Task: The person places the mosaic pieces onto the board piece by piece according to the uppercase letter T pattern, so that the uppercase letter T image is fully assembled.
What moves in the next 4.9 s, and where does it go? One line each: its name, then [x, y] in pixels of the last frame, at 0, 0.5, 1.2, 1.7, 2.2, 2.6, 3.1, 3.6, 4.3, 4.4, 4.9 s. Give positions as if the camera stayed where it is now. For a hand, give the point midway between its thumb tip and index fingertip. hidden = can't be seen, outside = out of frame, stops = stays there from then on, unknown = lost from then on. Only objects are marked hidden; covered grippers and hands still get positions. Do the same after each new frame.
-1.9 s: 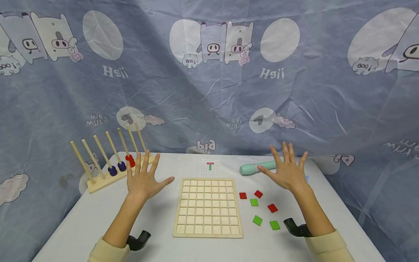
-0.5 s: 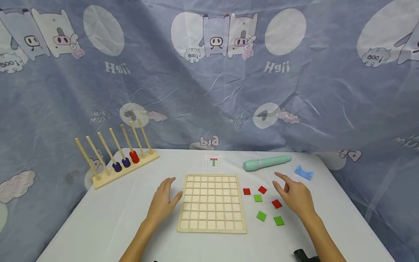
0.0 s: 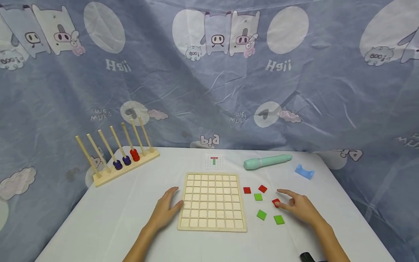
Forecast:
red square mosaic tile: [276, 202] [276, 202] [275, 199] [252, 194] [229, 189] [220, 182] stops
right hand: [282, 198] [282, 204] [281, 201] [257, 196] [234, 190] [225, 184] [223, 183] [224, 183] [230, 184] [235, 184] [265, 187]

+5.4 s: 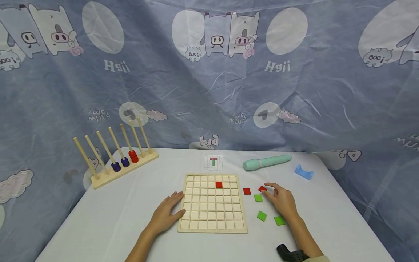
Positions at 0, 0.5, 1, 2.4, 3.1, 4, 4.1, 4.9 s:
red square mosaic tile: [263, 189] [263, 189] [262, 189] [226, 189] [212, 182] stops
right hand: [269, 190] [269, 191] [269, 191] [231, 190] [217, 183] [216, 184] [217, 184] [240, 188]

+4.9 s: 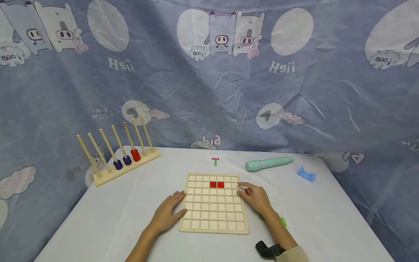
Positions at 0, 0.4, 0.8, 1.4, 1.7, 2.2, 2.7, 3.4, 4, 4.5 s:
red square mosaic tile: [248, 192] [248, 192] [248, 192] [248, 192] [248, 192] [248, 191] [237, 190] [213, 187] [206, 183] [206, 184]
right hand: [242, 189] [254, 190] [254, 191] [254, 193] [254, 193] [254, 192] [242, 191] [219, 188] [211, 184] [211, 184]

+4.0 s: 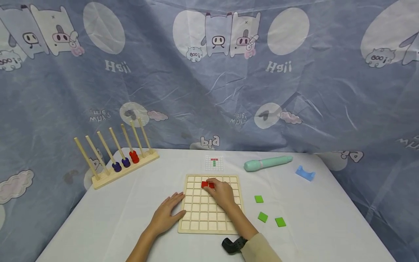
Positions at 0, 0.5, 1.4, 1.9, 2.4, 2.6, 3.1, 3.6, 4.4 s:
right hand: [210, 184] [210, 185] [214, 186] [235, 191] [261, 198] [265, 199] [266, 200] [266, 200] [260, 199]

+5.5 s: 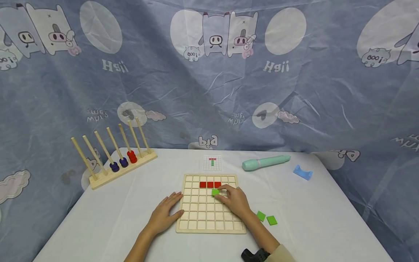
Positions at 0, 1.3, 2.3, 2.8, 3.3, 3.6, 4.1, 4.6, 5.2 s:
right hand: [221, 193] [216, 192] [228, 199] [257, 210] [268, 215] [268, 216] [267, 217] [267, 217] [261, 215]

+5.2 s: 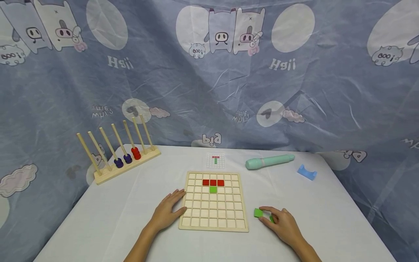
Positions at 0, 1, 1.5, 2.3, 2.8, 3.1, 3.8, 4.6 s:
green square mosaic tile: [258, 213] [220, 198] [213, 196] stops
right hand: [264, 214] [225, 199] [219, 196] [219, 197] [219, 197] [221, 198] [257, 210] [279, 218]

